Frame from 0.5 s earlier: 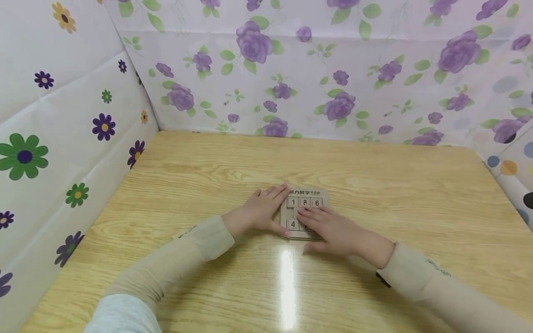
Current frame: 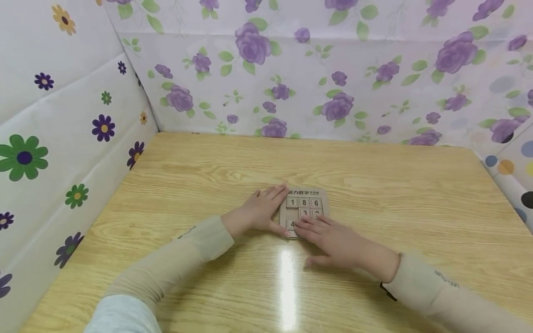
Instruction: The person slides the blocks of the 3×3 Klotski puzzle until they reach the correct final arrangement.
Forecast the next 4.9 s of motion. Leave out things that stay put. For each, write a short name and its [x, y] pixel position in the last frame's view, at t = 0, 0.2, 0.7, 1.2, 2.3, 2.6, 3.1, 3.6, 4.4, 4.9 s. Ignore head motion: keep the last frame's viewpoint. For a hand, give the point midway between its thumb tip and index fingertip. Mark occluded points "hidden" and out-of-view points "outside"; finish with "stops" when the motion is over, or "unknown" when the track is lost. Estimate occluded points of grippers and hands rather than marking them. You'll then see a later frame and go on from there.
wooden number 3 tile: [305, 213] [305, 213] [305, 213] [305, 213] [305, 213] [305, 213] [305, 213] [305, 213] [304, 222] [305, 225]
wooden number 4 tile: [292, 224] [293, 224] [293, 219] [292, 212] stops
right hand: [296, 242] [293, 245] [292, 240] [298, 232] [302, 231] [305, 226] [315, 227] [307, 228] [305, 232] [310, 226]

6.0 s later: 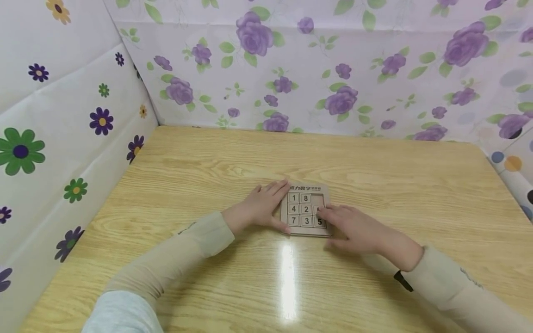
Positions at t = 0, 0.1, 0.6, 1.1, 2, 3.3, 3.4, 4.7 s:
wooden number 8 tile: [306, 198] [306, 198] [307, 198] [318, 199] hidden [317, 199] stops
right hand: [316, 224] [316, 221] [302, 213] [313, 215] [302, 214] [310, 222] [315, 225] [315, 226]

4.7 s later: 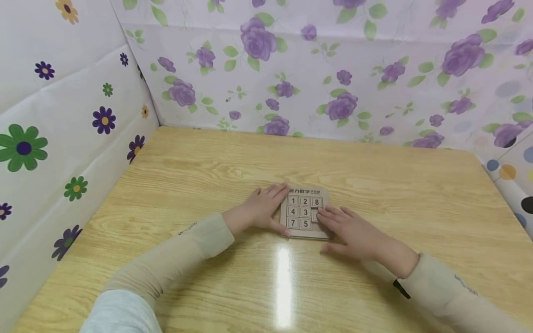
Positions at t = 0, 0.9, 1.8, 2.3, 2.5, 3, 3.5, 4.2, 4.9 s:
wooden number 3 tile: [306, 212] [306, 212] [306, 212] [307, 212] [307, 211] [307, 212] [307, 212] [317, 213] hidden

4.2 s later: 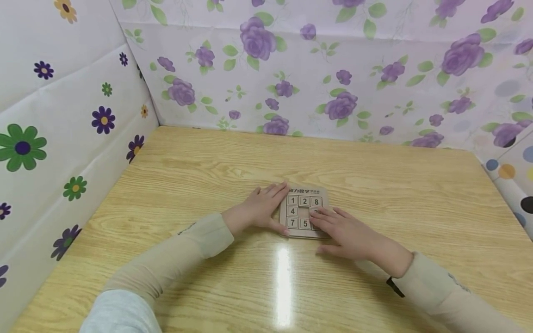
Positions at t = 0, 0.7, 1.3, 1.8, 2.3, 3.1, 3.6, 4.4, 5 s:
wooden number 1 tile: [293, 201] [293, 201] [293, 201] [293, 201] [293, 201] [293, 201] [293, 202] [293, 211] [293, 211]
wooden number 2 tile: [305, 201] [305, 201] [305, 201] [305, 201] [305, 201] [305, 201] [305, 201] [305, 201] [294, 201]
wooden number 4 tile: [292, 211] [293, 212] [305, 212] [300, 212] [294, 211] [305, 211] hidden hidden hidden
right hand: [309, 231] [292, 231] [303, 230] [298, 231] [292, 231] [305, 229] [289, 216] [299, 220] [291, 219]

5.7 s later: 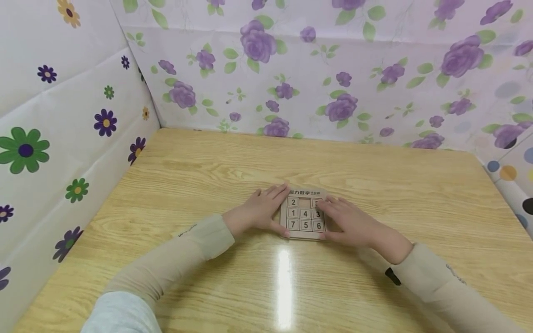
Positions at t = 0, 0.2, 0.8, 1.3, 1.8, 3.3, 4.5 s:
wooden number 3 tile: [318, 214] [318, 214] [318, 214] [318, 214] [317, 213] [316, 203] [316, 203]
wooden number 8 tile: [317, 203] [317, 204] [318, 204] [308, 203] stops
right hand: [314, 216] [314, 216] [315, 217] [306, 218] [312, 225] [299, 228] [301, 218]

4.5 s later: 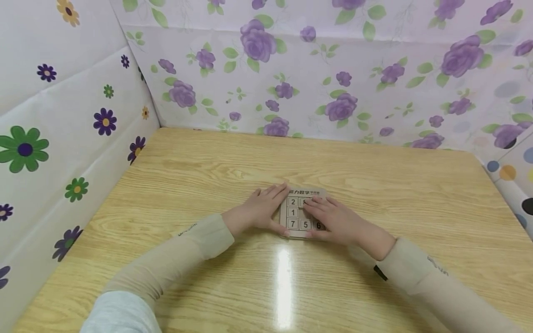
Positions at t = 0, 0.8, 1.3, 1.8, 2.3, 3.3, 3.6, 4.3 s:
wooden number 1 tile: [293, 213] [293, 213] [293, 213] [293, 213] [293, 213] [292, 202] stops
wooden number 2 tile: [293, 202] [293, 202] [293, 202] [296, 202] [305, 203] stops
right hand: [301, 217] [305, 227] [296, 218] [291, 216] [298, 219] [288, 217] [297, 217] [300, 229]

